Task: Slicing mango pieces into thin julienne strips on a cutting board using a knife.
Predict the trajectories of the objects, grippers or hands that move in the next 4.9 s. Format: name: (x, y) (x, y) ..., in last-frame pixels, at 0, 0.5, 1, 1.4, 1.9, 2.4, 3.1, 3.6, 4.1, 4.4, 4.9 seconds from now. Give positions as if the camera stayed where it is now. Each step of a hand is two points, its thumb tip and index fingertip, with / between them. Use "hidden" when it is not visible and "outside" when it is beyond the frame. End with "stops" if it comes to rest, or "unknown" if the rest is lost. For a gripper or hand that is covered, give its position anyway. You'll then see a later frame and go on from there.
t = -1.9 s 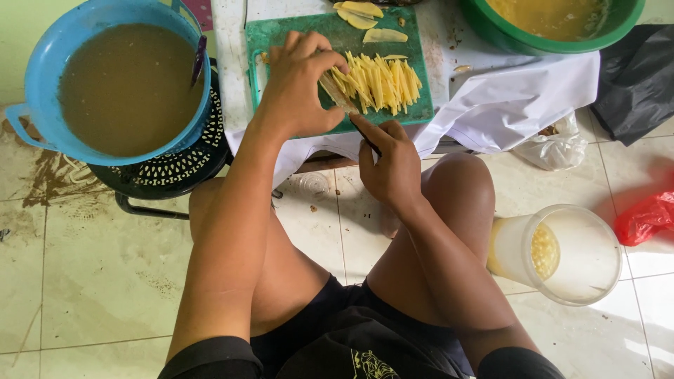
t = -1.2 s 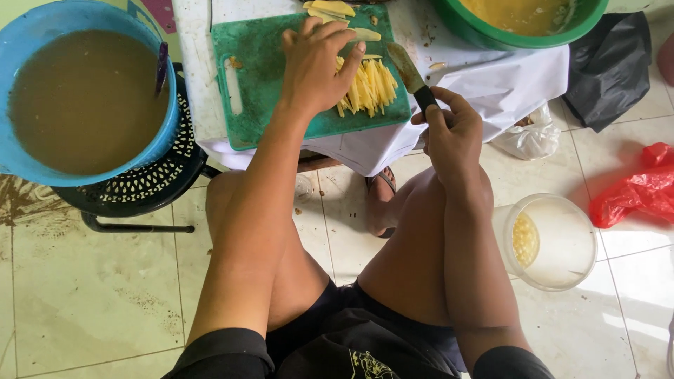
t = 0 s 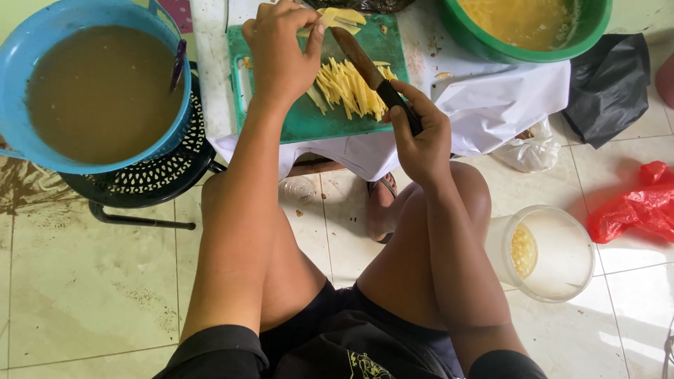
black-handled knife: (377, 81) (312, 122) (339, 106) (339, 107) (330, 113) (319, 117) (310, 113) (307, 114) (304, 110) stops
single mango slice: (312, 27) (269, 71) (275, 89) (275, 93) (276, 95) (296, 98) (301, 105) stops
left hand: (320, 28)/(320, 23) (268, 79)/(261, 63) (270, 95)/(274, 91) (275, 98)/(274, 95) (262, 99)/(264, 104) (291, 102)/(282, 100) (286, 110)/(289, 111) stops
right hand: (397, 114)/(394, 86) (340, 159)/(333, 129) (353, 144)/(353, 115) (353, 145)/(355, 116) (347, 151)/(348, 121) (336, 157)/(335, 124) (326, 157)/(325, 125) (322, 163)/(318, 127) (316, 157)/(315, 123) (319, 155)/(315, 119) (321, 153)/(317, 119)

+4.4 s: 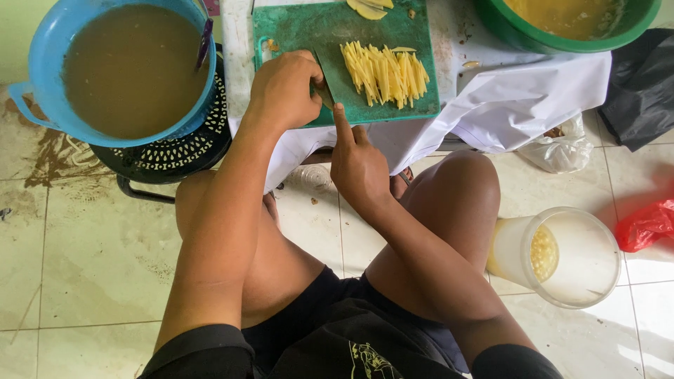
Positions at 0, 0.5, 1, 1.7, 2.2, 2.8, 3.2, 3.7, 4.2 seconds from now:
black-handled knife: (330, 93) (332, 91) (332, 97) (331, 95) (334, 102) (349, 86) (330, 95) (326, 87) (325, 86)
right hand: (343, 142)/(342, 105) (345, 140)/(344, 105) (345, 149)/(345, 111) (342, 149)/(341, 110) (348, 156)/(346, 119) (360, 137)/(361, 103) (342, 147)/(342, 110) (336, 139)/(336, 100) (334, 138)/(335, 100)

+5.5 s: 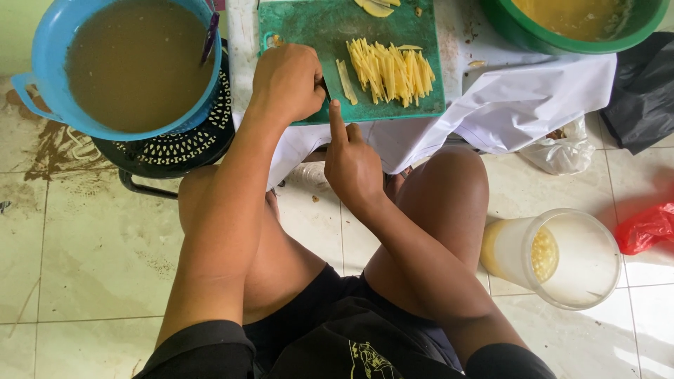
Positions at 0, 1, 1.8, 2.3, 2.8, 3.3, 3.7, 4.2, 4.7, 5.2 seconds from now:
black-handled knife: (327, 91) (328, 92) (351, 88) (417, 77) (430, 52) (425, 49) (419, 46) (415, 48) (401, 62) (345, 104)
small stack of mango slices: (376, 6) (376, 6) (376, 6) (376, 6) (399, 9) (391, 6) (384, 4) outside (313, 1) (307, 80)
thin oval mango slice: hidden hidden hidden hidden hidden hidden hidden (376, 7) (352, 30) (352, 30)
left hand: (307, 86)/(309, 90) (298, 82)/(296, 85) (296, 81)/(294, 85) (327, 58)/(325, 50) outside/(390, 26) (375, 29)/(395, 9) (376, 3)/outside outside (310, 2)/outside (304, 81)/(290, 88)
right hand: (336, 142)/(339, 104) (344, 145)/(343, 109) (366, 139)/(366, 105) (427, 116)/(433, 89) (441, 78)/(444, 56) (439, 75)/(438, 51) (435, 76)/(432, 48) (427, 82)/(429, 51) (416, 99)/(415, 66) (360, 141)/(360, 107)

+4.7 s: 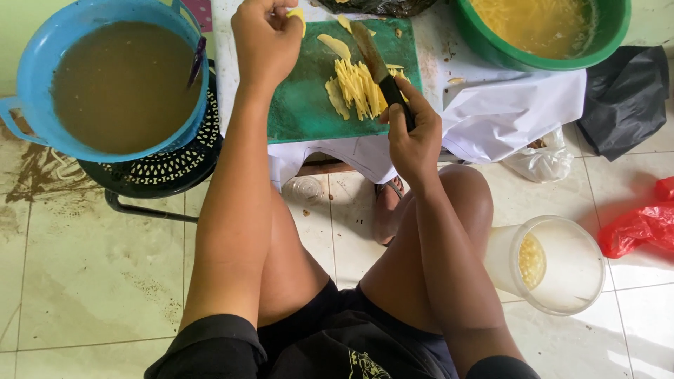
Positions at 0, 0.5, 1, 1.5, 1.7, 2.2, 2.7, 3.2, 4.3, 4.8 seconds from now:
black-handled knife: (382, 76) (330, 116) (322, 118) (314, 112) (312, 110) (312, 113) (310, 108) (315, 116) (311, 114) (305, 102)
small stack of mango slices: (297, 20) (294, 93) (306, 103) (303, 104) stops
left hand: (294, 20)/(296, 8) (291, 94)/(278, 101) (295, 102)/(297, 117) (293, 106)/(292, 105) (294, 108)/(297, 107) (291, 106)/(295, 107) (289, 104)/(294, 105) stops
right hand: (398, 111)/(396, 80) (345, 151)/(345, 119) (338, 157)/(336, 124) (333, 157)/(329, 123) (333, 158)/(326, 124) (331, 163)/(324, 126) (326, 156)/(321, 119) (335, 166)/(330, 130) (330, 165)/(326, 129) (325, 152)/(319, 116)

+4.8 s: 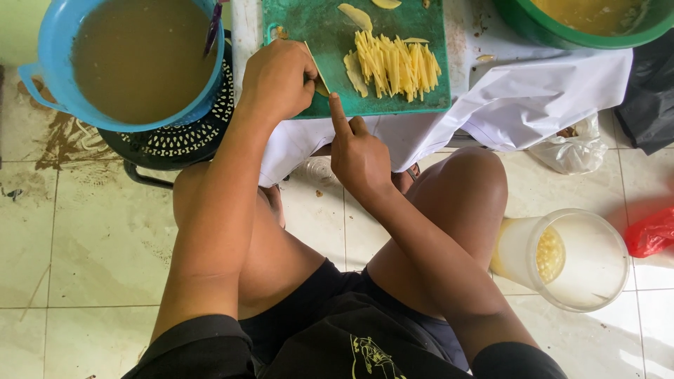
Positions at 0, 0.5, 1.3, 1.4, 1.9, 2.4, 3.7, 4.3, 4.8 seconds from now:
black-handled knife: (322, 80) (341, 82) (326, 92) (325, 91) (318, 73) (346, 78) (317, 74) (328, 97) (339, 79)
left hand: (302, 79)/(306, 85) (302, 81)/(306, 87) (304, 84)/(306, 87) (303, 82)/(306, 85) (300, 82)/(304, 87) (301, 81)/(304, 89) (297, 83)/(293, 93) (297, 85)/(300, 92) (298, 84)/(301, 89)
right hand: (342, 135)/(337, 96) (356, 138)/(354, 99) (344, 148)/(341, 109) (343, 147)/(340, 108) (336, 130)/(332, 88) (360, 134)/(360, 94) (336, 134)/(332, 91) (348, 153)/(345, 114) (356, 137)/(355, 96)

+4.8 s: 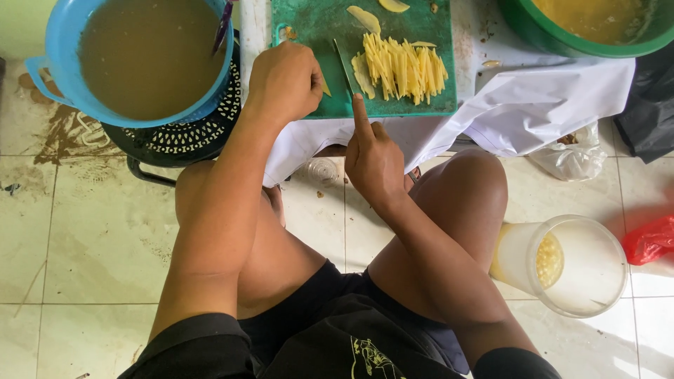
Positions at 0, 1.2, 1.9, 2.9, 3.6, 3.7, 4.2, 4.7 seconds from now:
black-handled knife: (347, 78) (324, 78) (325, 76) (324, 82) (318, 64) (322, 69) (327, 76) (329, 86)
right hand: (361, 137)/(361, 96) (340, 137)/(338, 96) (340, 134)/(340, 96) (336, 142)/(339, 100) (333, 125)/(332, 82) (337, 130)/(337, 89) (341, 134)/(342, 93) (344, 145)/(346, 105)

